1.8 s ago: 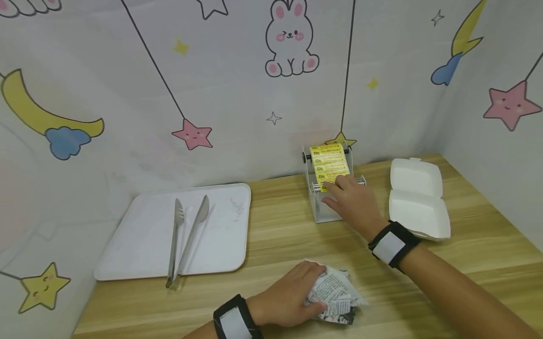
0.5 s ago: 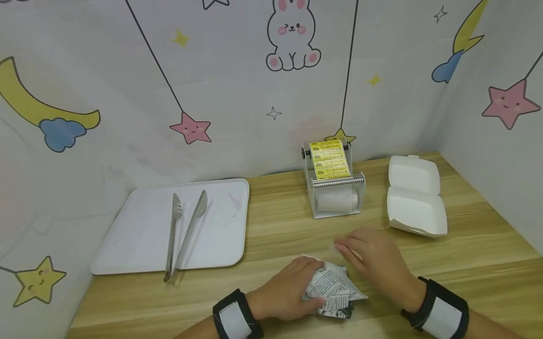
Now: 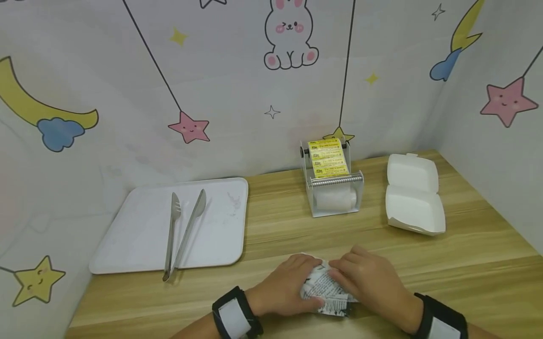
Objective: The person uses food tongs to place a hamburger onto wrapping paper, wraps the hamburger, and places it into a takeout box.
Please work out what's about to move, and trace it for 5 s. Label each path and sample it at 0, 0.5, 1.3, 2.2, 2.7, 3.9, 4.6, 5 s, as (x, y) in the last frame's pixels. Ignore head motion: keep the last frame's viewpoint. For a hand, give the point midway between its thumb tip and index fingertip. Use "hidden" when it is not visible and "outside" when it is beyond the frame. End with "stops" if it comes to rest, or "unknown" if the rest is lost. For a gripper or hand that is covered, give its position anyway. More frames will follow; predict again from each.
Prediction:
left hand: (319, 278) (319, 279) (318, 279) (318, 278) (318, 279) (318, 279) (317, 275) (318, 259)
right hand: (323, 266) (322, 277) (323, 292) (321, 302) (320, 305) (331, 308) (335, 297) (349, 286)

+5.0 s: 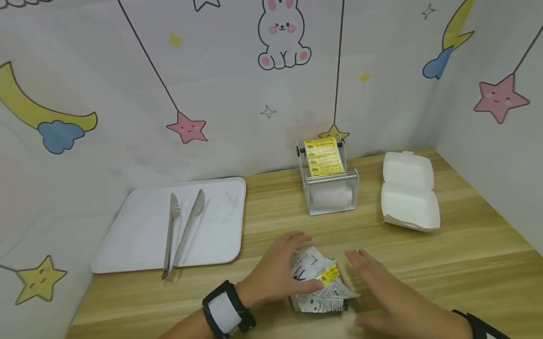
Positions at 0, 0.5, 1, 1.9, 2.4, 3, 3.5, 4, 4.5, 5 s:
hamburger wrapped in printed paper: (320, 282) (318, 293) (318, 293) (318, 293) (318, 293) (318, 293) (322, 300) (318, 305) (317, 310) (317, 314)
yellow label sticker: (328, 275) (327, 278) (327, 278) hidden hidden hidden (335, 321) (330, 318) (319, 323) (317, 325)
white and green clamshell takeout box: (409, 190) (409, 190) (409, 191) (407, 209) (394, 248) (369, 260) (370, 259) (363, 251) stops
left hand: (313, 256) (352, 219) (384, 217) (386, 262) unknown
right hand: (344, 282) (384, 239) (410, 219) (413, 238) (405, 276) (381, 289) (380, 277) (316, 297) (310, 305) (308, 310)

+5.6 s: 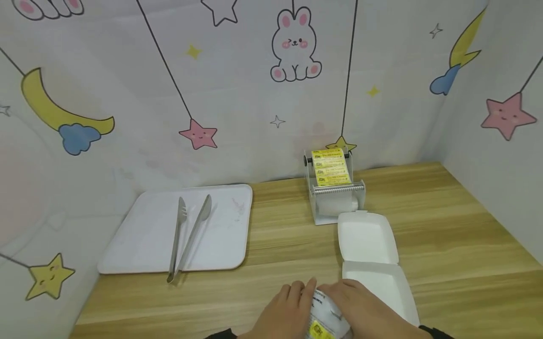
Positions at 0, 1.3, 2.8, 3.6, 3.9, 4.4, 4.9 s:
hamburger wrapped in printed paper: (326, 319) (375, 303) (357, 296) hidden hidden hidden hidden
yellow label sticker: (321, 331) (381, 309) (360, 302) hidden hidden hidden hidden
white and green clamshell takeout box: (372, 264) (372, 264) (363, 272) (361, 285) (360, 284) (358, 281) (356, 280)
left hand: (314, 302) (358, 284) (319, 236) (330, 261) (329, 260) (331, 267) (332, 279)
right hand: (317, 312) (373, 297) (375, 248) (373, 287) (372, 286) (372, 289) (370, 282)

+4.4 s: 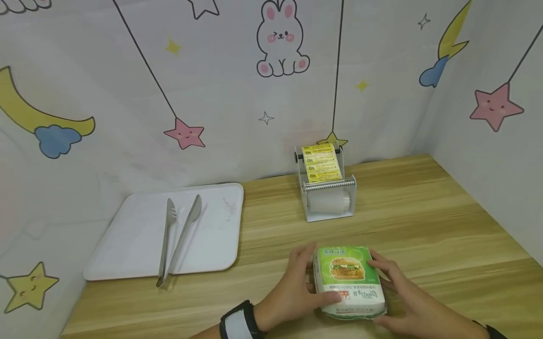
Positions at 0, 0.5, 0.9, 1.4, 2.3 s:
left hand: (323, 265) (325, 277) (326, 281) stops
right hand: (363, 285) (362, 279) (350, 289) (338, 286) (334, 293)

